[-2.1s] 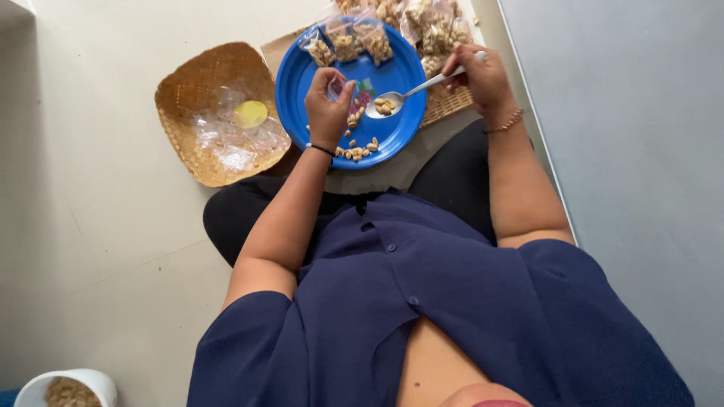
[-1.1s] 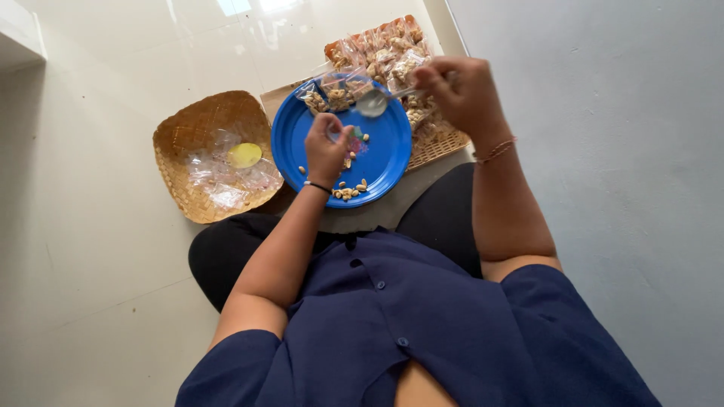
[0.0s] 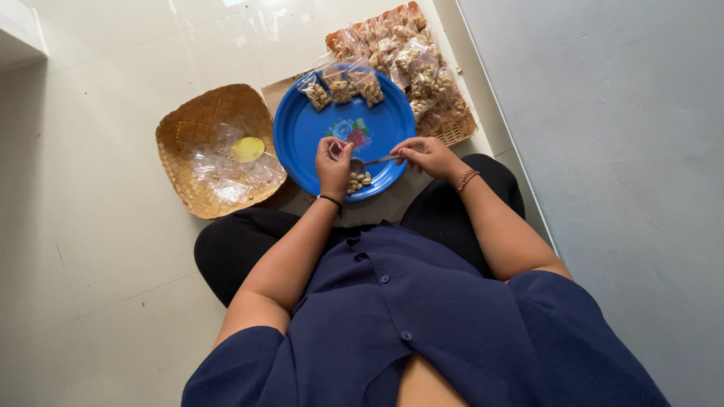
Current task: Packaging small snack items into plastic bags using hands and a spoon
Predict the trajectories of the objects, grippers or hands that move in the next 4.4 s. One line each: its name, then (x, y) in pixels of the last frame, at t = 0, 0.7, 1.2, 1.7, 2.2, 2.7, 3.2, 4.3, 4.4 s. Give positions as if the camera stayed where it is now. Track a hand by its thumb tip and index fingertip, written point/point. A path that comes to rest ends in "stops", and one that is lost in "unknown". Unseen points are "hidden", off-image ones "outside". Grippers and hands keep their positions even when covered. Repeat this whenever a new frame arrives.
metal spoon: (379, 161) (409, 122) (382, 119) (378, 123) (401, 148) (373, 152) (398, 119) (385, 110) (387, 112)
small clear plastic bag: (337, 149) (335, 135) (350, 134) (345, 135) (318, 152) (329, 154) (328, 149) (322, 135) (314, 134)
left hand: (351, 144)/(342, 143) (349, 129)/(338, 131) (358, 133)/(352, 132) (353, 132)/(350, 131) (332, 145)/(322, 148) (346, 147)/(336, 149) (343, 144)/(333, 148) (340, 130)/(329, 131) (333, 126)/(321, 128)
right hand: (399, 150)/(393, 153) (450, 91)/(432, 107) (395, 97)/(392, 113) (386, 105)/(393, 120) (405, 102)/(407, 127) (393, 122)/(387, 139) (439, 81)/(417, 109) (412, 101)/(406, 99) (411, 111)/(405, 106)

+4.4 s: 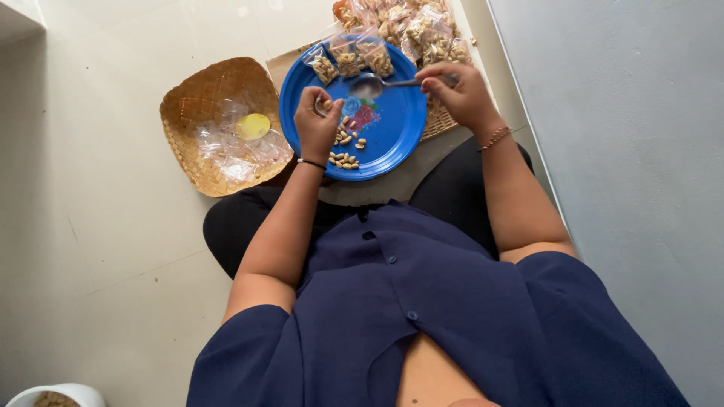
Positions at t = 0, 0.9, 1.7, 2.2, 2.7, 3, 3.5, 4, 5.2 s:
metal spoon: (398, 84) (376, 137) (407, 78) (387, 71) (388, 71) (437, 71) (410, 125) (378, 138) (400, 102)
small clear plastic bag: (321, 109) (316, 107) (336, 106) (364, 94) (361, 91) (349, 91) (339, 92) (332, 93) (362, 111)
left hand: (341, 99)/(328, 102) (333, 96)/(320, 96) (348, 103)/(343, 101) (379, 88)/(367, 90) (374, 87)/(368, 86) (369, 83)/(357, 90) (357, 82)/(345, 88) (348, 80)/(341, 84) (372, 110)/(368, 107)
right hand: (424, 83)/(417, 77) (394, 115)/(389, 122) (443, 43)/(426, 62) (381, 56)/(394, 63) (385, 55)/(400, 59) (453, 22)/(449, 50) (416, 85)/(418, 106) (400, 112)/(395, 123) (407, 91)/(411, 98)

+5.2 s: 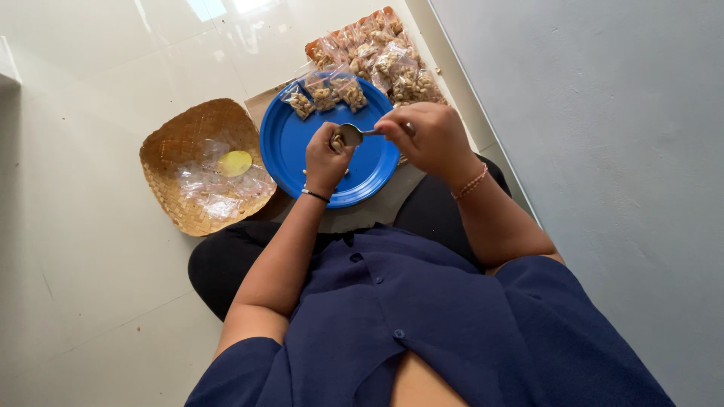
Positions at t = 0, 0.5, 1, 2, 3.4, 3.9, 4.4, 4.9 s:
metal spoon: (370, 132) (368, 138) (382, 113) (394, 133) (385, 120) (363, 126) (353, 149) (381, 112)
small clear plastic bag: (337, 142) (336, 146) (300, 147) (295, 145) (320, 145) (331, 144) (336, 147) (313, 145)
left hand: (347, 141)/(342, 139) (347, 143)/(343, 139) (318, 139)/(307, 141) (311, 135)/(301, 140) (330, 142)/(325, 143) (348, 139)/(334, 140) (351, 144)/(338, 140) (327, 137)/(314, 141)
right hand: (375, 122)/(380, 128) (380, 139)/(378, 139) (405, 105)/(397, 104) (404, 114)/(401, 122) (423, 88)/(407, 105) (378, 120)/(377, 121) (365, 152)/(365, 155) (409, 100)/(398, 104)

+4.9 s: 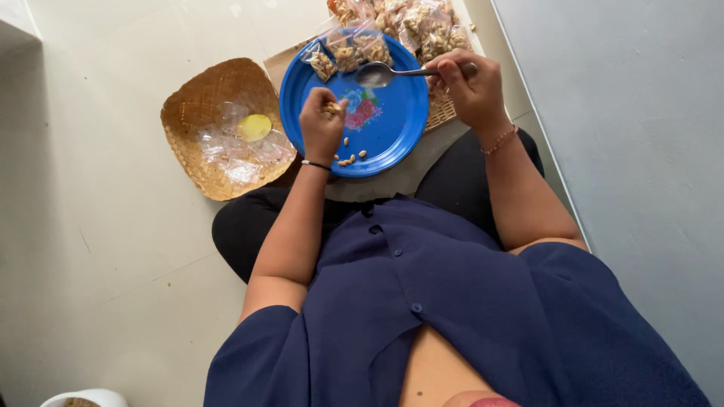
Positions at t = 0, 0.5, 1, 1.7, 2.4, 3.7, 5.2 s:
metal spoon: (408, 74) (360, 115) (417, 114) (390, 121) (384, 108) (388, 100) (407, 74)
small clear plastic bag: (333, 110) (314, 113) (320, 120) (339, 121) (353, 118) (311, 105) (340, 105)
left hand: (348, 101)/(334, 105) (327, 99)/(318, 107) (333, 108)/(323, 114) (356, 110)/(345, 112) (363, 117)/(356, 110) (329, 93)/(317, 99) (352, 102)/(343, 93)
right hand: (440, 61)/(428, 65) (381, 108)/(372, 110) (429, 78)/(428, 98) (419, 91)/(408, 105) (406, 105)/(400, 105) (412, 88)/(405, 91) (459, 29)/(438, 53)

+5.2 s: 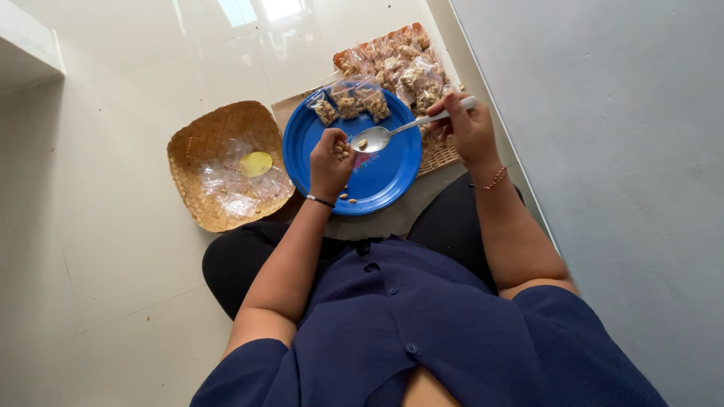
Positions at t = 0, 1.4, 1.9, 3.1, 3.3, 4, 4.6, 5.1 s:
metal spoon: (404, 127) (405, 127) (358, 161) (366, 175) (365, 177) (396, 140) (378, 156) (380, 157)
small clear plastic bag: (340, 150) (327, 150) (327, 155) (309, 158) (309, 159) (329, 161) (345, 167) (346, 168)
left hand: (351, 148)/(344, 140) (329, 163)/(326, 131) (336, 158)/(328, 139) (324, 152)/(317, 148) (325, 153)/(319, 152) (345, 159)/(336, 155) (366, 167)/(355, 162) (368, 168)/(357, 159)
right hand: (450, 91)/(431, 110) (441, 106)/(426, 117) (373, 158)/(364, 156) (389, 157)/(382, 162) (388, 157)/(381, 163) (433, 113)/(419, 123) (393, 154)/(389, 157) (395, 157)/(393, 163)

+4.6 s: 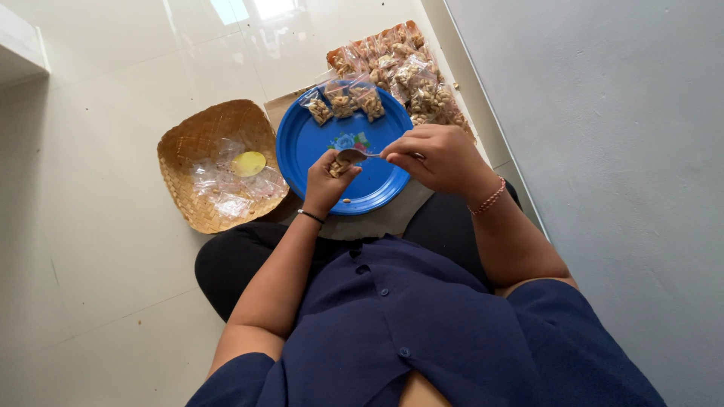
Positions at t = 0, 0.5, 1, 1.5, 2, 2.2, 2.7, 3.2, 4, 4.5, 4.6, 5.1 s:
metal spoon: (372, 156) (374, 156) (384, 144) (396, 157) stops
small clear plastic bag: (338, 167) (339, 167) (339, 163) (339, 160) (342, 164) (345, 166) (345, 177) stops
left hand: (359, 166)/(349, 162) (362, 168)/(351, 158) (344, 169)/(345, 155) (346, 168)/(343, 147) (344, 168)/(345, 154) (349, 171)/(350, 158) (349, 183)/(352, 177) (346, 174)/(343, 171) (350, 175)/(348, 167) (343, 179)/(344, 171) (340, 172)/(340, 165) (348, 169)/(345, 153)
right hand: (387, 153)/(383, 157) (389, 156)/(387, 162) (405, 137)/(399, 143) (415, 141)/(414, 143) (437, 122)/(446, 109) (372, 159)/(371, 143) (356, 183)/(347, 163) (356, 182)/(345, 160) (355, 170)/(353, 163) stops

